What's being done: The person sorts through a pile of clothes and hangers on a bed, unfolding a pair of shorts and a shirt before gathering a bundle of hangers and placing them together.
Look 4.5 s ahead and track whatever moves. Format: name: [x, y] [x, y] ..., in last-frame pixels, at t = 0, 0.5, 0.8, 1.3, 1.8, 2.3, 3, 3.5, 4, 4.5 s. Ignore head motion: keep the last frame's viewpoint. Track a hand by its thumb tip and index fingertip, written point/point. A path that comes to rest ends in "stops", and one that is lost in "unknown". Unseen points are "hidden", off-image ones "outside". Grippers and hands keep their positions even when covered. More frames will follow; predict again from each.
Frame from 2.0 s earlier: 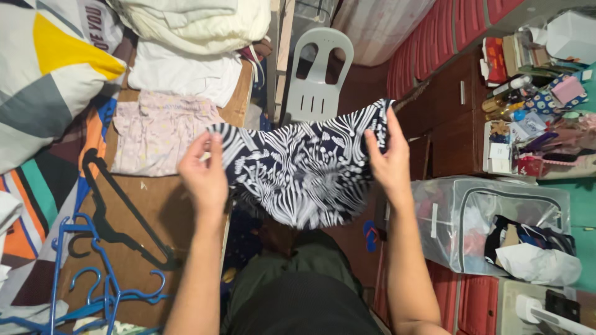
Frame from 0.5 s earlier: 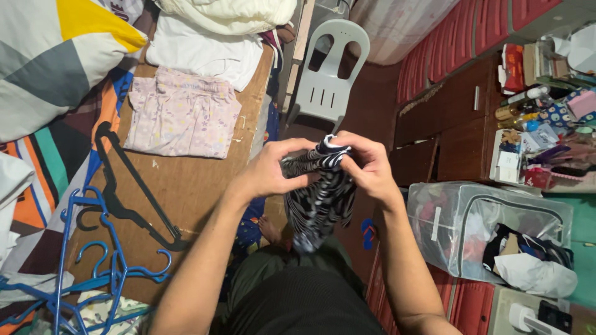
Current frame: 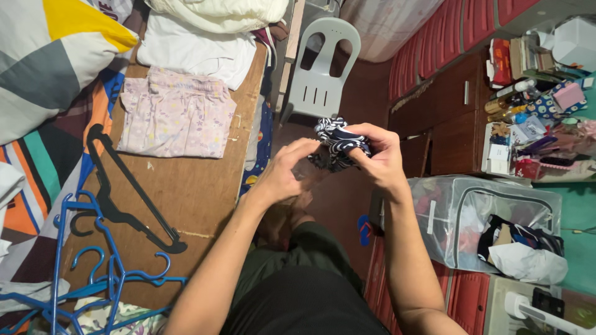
navy and white patterned shorts: [337, 144] [321, 172] [260, 127] [187, 94] [159, 69] [158, 94] [160, 75] [132, 74] [137, 89] [129, 91]
left hand: [324, 176]/[323, 147] [295, 161]/[294, 156] [249, 157]/[239, 113] [171, 115]/[161, 115] [162, 100]/[140, 87] [131, 118]/[115, 104] [153, 60]/[142, 41] [201, 123]/[187, 102] [176, 122]/[158, 105] [202, 146]/[184, 124]
right hand: [347, 146]/[343, 133] [343, 138]/[337, 124] [298, 94]/[289, 81] [210, 35]/[199, 18] [151, 3]/outside [188, 67]/[188, 36] [204, 58]/[208, 47] [202, 108]/[210, 96] [204, 109]/[214, 90] [203, 103]/[195, 77]

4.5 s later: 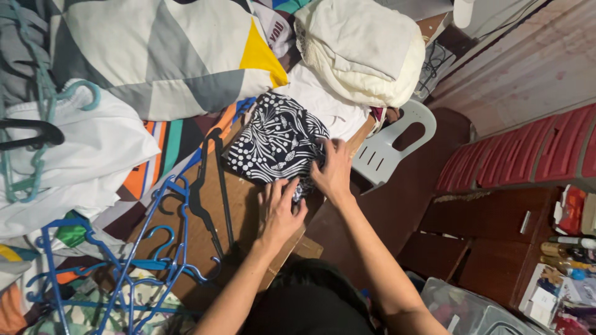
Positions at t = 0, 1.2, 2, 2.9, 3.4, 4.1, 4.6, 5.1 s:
navy and white patterned shorts: [277, 142] [248, 137] stops
white shorts with green panels: [79, 154] [79, 154] [79, 154] [165, 132] [170, 117] [200, 188] [233, 180] [245, 187]
teal plastic hanger: [39, 107] [39, 107] [39, 107] [39, 107] [39, 107] [39, 107] [39, 107] [123, 180]
left hand: [301, 201]/[296, 177] [158, 231]/[151, 219] [114, 203]/[109, 196] [52, 131]/[39, 130] [104, 164]/[64, 154] [167, 218]/[180, 202] [204, 189]/[173, 168] [184, 168]/[188, 166]
right hand: [315, 162]/[320, 140] [248, 203]/[243, 194] [147, 132]/[153, 95] [209, 123]/[201, 85] [192, 122]/[183, 89] [203, 172]/[201, 154] [238, 136]/[241, 145] [243, 170]/[248, 148]

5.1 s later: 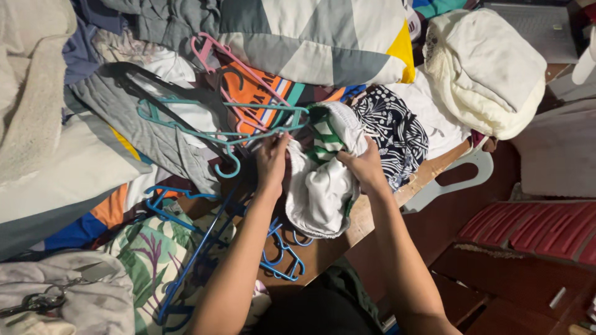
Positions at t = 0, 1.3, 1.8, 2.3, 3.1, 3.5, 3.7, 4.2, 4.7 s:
white shorts with green panels: [324, 172] [266, 156] [312, 146] [409, 175] [484, 258] [506, 278] [519, 296] [536, 308] [486, 291]
pink plastic hanger: [237, 82] [117, 57] [164, 128] [193, 151] stops
teal plastic hanger: [222, 128] [130, 171] [145, 154] [163, 159] stops
black plastic hanger: [168, 104] [123, 143] [138, 136] stops
left hand: [287, 136]/[287, 135] [173, 89]/[195, 95] [212, 116]/[220, 110] [360, 173]/[346, 113] [433, 210]/[450, 214] [454, 229]/[467, 236] [454, 236]/[468, 244] [406, 240]/[410, 226] [446, 269]/[462, 251]
right hand: [338, 156]/[345, 137] [281, 126]/[296, 112] [362, 140]/[358, 117] [441, 179]/[421, 153] [511, 252]/[533, 248] [480, 282]/[496, 271] [531, 295]/[533, 287] outside [481, 294]/[485, 295]

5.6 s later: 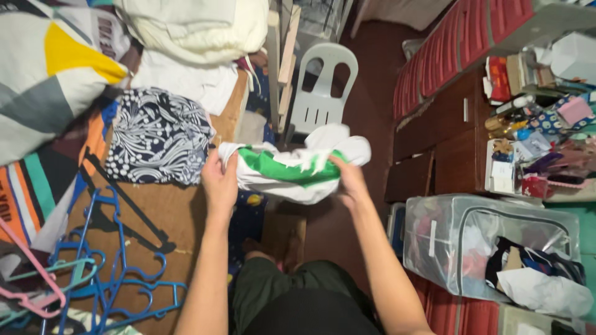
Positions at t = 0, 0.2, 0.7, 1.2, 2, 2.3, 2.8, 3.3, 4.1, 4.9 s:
white shorts with green panels: [293, 167] [302, 165] [297, 166] [274, 139] [311, 166] [269, 163] [158, 189] [129, 190] [109, 204] [122, 205]
left hand: [236, 153]/[235, 151] [243, 149]/[245, 143] [230, 134]/[237, 126] [277, 152]/[265, 115] [294, 177]/[300, 177] [241, 160]/[254, 155] [47, 187]/[61, 164] [131, 203]/[126, 195] [40, 203]/[49, 188] [67, 211]/[40, 200]
right hand: [331, 158]/[327, 155] [368, 146]/[376, 148] [387, 157]/[410, 156] [282, 160]/[280, 139] [339, 122]/[330, 122] [301, 138]/[293, 126] [197, 184]/[190, 166] [117, 183]/[65, 155] [138, 200]/[136, 195] [152, 188]/[154, 183]

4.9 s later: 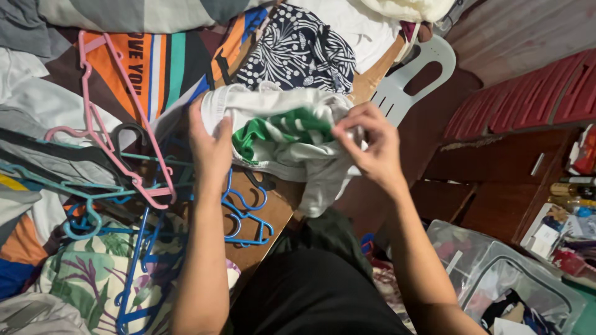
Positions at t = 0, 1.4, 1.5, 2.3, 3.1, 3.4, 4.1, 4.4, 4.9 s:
white shorts with green panels: [289, 138] [457, 163] [465, 163] [486, 153] [464, 196] [454, 195] [469, 209] [482, 182] [483, 182]
left hand: [227, 118]/[210, 95] [414, 146]/[412, 126] [422, 158]/[427, 125] [492, 163]/[479, 137] [446, 159]/[452, 153] [414, 182]/[415, 180] [396, 218]/[383, 214] [419, 184]/[409, 177] [397, 128]/[409, 116]
right hand: [333, 136]/[336, 132] [550, 153]/[544, 155] [562, 156]/[558, 157] [498, 177]/[508, 152] [505, 198]/[511, 193] [505, 195]/[508, 187] [558, 215]/[564, 186] [538, 201]/[537, 170] [586, 204]/[585, 205]

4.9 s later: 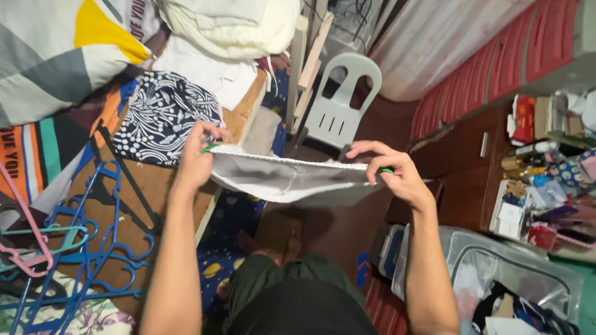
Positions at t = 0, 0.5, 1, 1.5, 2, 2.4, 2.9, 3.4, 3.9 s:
white shorts with green panels: [291, 179] [282, 180] [320, 156] [291, 169] [292, 158] [290, 155] [296, 162] [301, 152] [291, 155]
left hand: [211, 148]/[215, 135] [207, 151]/[234, 146] [256, 179]/[243, 164] [227, 152]/[227, 147] [213, 154]/[204, 148] [217, 150]/[219, 151] [228, 137]/[225, 142] [289, 159]/[285, 140] [302, 185]/[303, 158]
right hand: [383, 176]/[377, 178] [350, 180]/[350, 179] [405, 124]/[397, 126] [384, 123]/[398, 121] [380, 127]/[371, 126] [378, 118]/[370, 119] [371, 129]/[373, 123] [318, 154]/[327, 151] [298, 172]/[310, 156]

